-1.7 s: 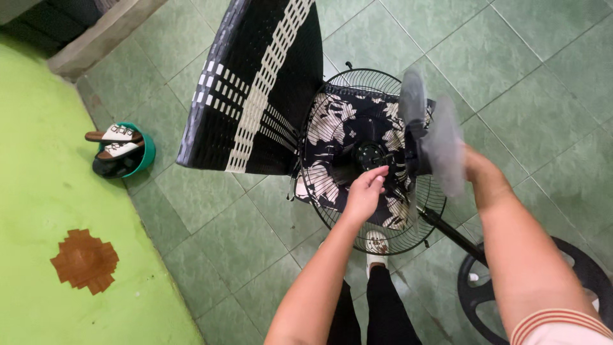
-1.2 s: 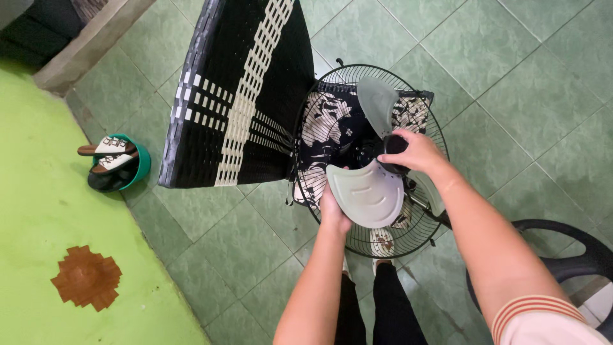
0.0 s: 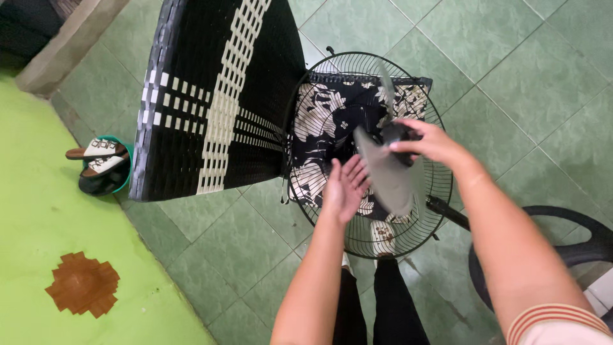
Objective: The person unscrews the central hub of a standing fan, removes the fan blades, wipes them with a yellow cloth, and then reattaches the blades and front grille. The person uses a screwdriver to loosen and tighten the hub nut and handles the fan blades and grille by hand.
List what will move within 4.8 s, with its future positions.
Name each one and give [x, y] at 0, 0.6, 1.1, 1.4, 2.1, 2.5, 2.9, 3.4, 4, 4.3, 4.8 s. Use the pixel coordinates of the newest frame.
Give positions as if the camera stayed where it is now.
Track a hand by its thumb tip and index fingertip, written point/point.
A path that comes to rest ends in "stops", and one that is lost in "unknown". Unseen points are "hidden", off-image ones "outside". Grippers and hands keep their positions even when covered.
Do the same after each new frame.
translucent three-blade fan propeller: [397, 144] [408, 138] [402, 138] [394, 137] [390, 140] [391, 135] [388, 135] [382, 141] [367, 149] stops
black hub cap nut: hidden [428, 138] [420, 139] hidden hidden hidden hidden hidden [369, 144] [393, 147] [376, 150]
left hand: [333, 159]/[360, 155] [353, 145]/[380, 141] [351, 145]/[382, 139] [348, 148]/[381, 140] [344, 150]/[375, 138] [348, 150]/[376, 138] [348, 151]/[373, 138] [310, 159]/[334, 144] [375, 173]/[362, 143] [374, 171]/[355, 138] [370, 173]/[355, 137]
right hand: [394, 146]/[392, 124] [411, 120]/[403, 123] [403, 129]/[397, 121] [391, 134]/[392, 113] [384, 147]/[388, 114] [385, 141]/[391, 107] [380, 142]/[388, 108] [370, 146]/[382, 112] [361, 158]/[366, 123] [394, 137]/[381, 130] [375, 157]/[372, 142]

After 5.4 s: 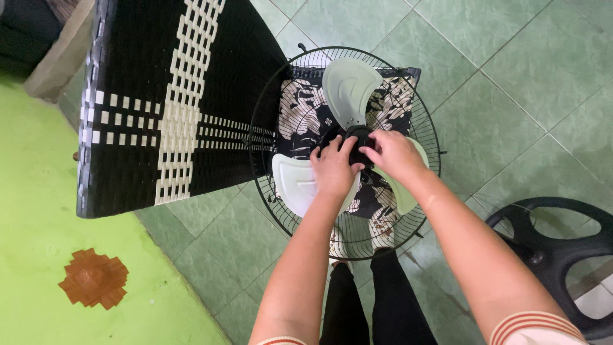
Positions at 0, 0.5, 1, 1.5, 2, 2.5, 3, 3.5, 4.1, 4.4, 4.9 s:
left hand: [360, 170]/[353, 140] [360, 169]/[352, 141] [359, 171]/[351, 138] [357, 172]/[347, 141] [355, 174]/[346, 142] [354, 173]/[345, 145] [355, 172]/[344, 147] [355, 172]/[343, 152] [355, 172]/[339, 148] [355, 175]/[333, 138] [355, 175]/[334, 139]
right hand: [362, 151]/[371, 139] [365, 149]/[375, 137] [362, 144]/[373, 132] [359, 144]/[372, 131] [360, 154]/[358, 137] [361, 155]/[352, 142] [361, 147]/[359, 135] [362, 148]/[359, 137] [347, 149]/[362, 137] [357, 157]/[349, 142] [349, 154]/[357, 141]

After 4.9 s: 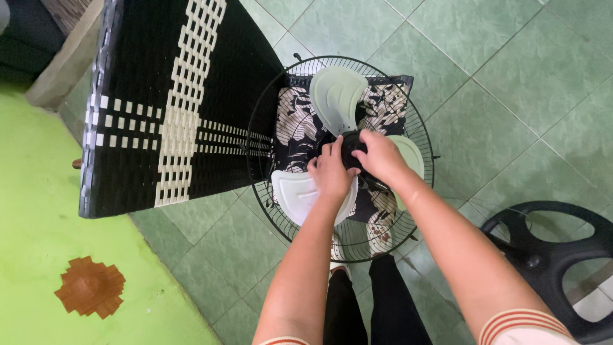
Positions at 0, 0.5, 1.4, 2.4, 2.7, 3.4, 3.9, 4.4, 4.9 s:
translucent three-blade fan propeller: [353, 150] [353, 150] [356, 150] [356, 153] [356, 153] [355, 157] [366, 156] [403, 153] [403, 153]
black hub cap nut: [358, 149] [358, 148] [361, 148] [360, 152] [358, 152] [356, 156] [395, 156] stops
left hand: [358, 175]/[339, 138] [359, 174]/[339, 137] [360, 174]/[341, 135] [359, 177]/[343, 138] [359, 177]/[343, 139] [360, 180]/[345, 141] [374, 180]/[365, 138] outside unknown
right hand: [354, 154]/[362, 141] [351, 154]/[369, 146] [356, 147]/[374, 139] [354, 155]/[361, 141] [353, 153]/[364, 141] [363, 167]/[358, 160] [400, 179]/[408, 148] outside unknown

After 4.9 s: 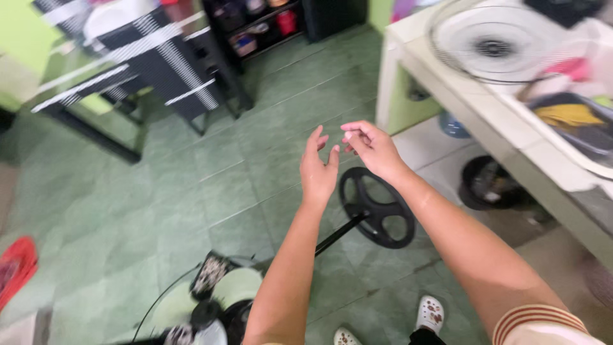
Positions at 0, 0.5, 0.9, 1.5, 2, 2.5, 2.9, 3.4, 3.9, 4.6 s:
yellow cloth: [567, 116] [567, 116] [567, 116] [567, 116] [561, 114] outside [567, 131] [527, 153] [590, 100] [605, 124]
left hand: [337, 148]/[318, 125] [519, 114]/[513, 93] [546, 123]/[541, 111] [529, 124]/[527, 120] [550, 117]/[552, 106] outside [548, 122]/[549, 118] [510, 151]/[510, 145] [547, 112]/[551, 126] [608, 102]/outside
right hand: [349, 137]/[344, 129] [550, 108]/[534, 113] [610, 125]/[595, 131] [538, 142]/[531, 132] [558, 117]/[559, 118] outside [597, 125]/[597, 116] [541, 158]/[554, 148] [590, 102]/[595, 93] outside

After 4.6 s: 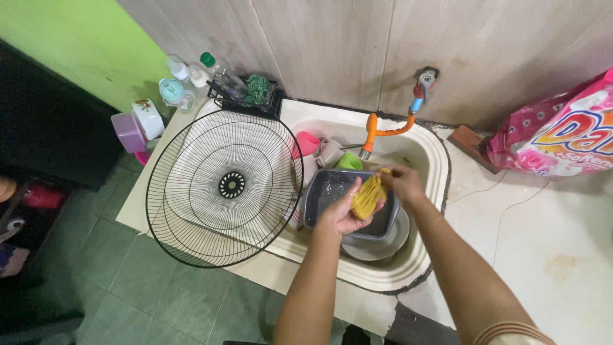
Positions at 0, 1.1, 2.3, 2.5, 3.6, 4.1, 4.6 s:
yellow cloth: [369, 196] [352, 179] [364, 202] [370, 210] [302, 234] [313, 256] outside
left hand: [356, 184]/[371, 188] [363, 189]/[355, 193] [362, 192]/[349, 189] [366, 207]/[361, 213] [331, 236]/[326, 223] [297, 258]/[284, 238] outside
right hand: [380, 174]/[379, 171] [365, 182]/[353, 163] [362, 192]/[368, 202] [367, 194]/[372, 205] [363, 243]/[350, 211] [314, 255]/[315, 250] outside

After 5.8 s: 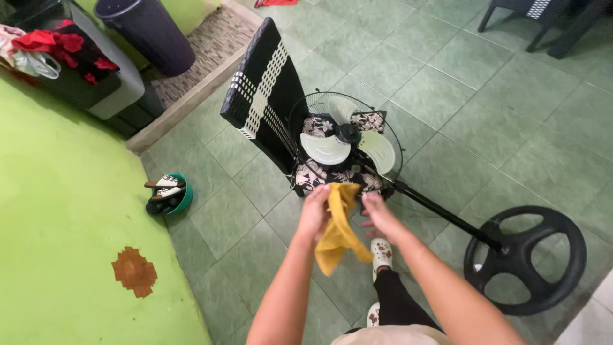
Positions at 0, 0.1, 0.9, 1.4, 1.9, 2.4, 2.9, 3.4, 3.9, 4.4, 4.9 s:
translucent three-blade fan propeller: [348, 136] [348, 136] [334, 152] [336, 145] [335, 136] [339, 135] [344, 152] [347, 147] [338, 155] [336, 153] [332, 154]
yellow cloth: [338, 226] [344, 224] [331, 164] [302, 173] [340, 149] [325, 183] [336, 126] [316, 121] [321, 125] [323, 114] [325, 131]
left hand: [327, 190]/[335, 193] [329, 182]/[335, 186] [289, 187]/[274, 171] [292, 184]/[279, 162] [301, 166]/[299, 161] [301, 160]/[297, 149] [309, 153]/[307, 143] [312, 157]/[311, 145] [319, 147]/[316, 147] [317, 146]/[314, 145] [307, 147]/[305, 145]
right hand: [365, 199]/[365, 198] [353, 195]/[340, 203] [325, 162]/[327, 154] [295, 180]/[289, 174] [338, 167]/[336, 155] [329, 195]/[325, 193] [337, 135]/[335, 129] [312, 139]/[303, 128] [323, 132]/[314, 129] [317, 126]/[316, 116] [327, 129]/[323, 125]

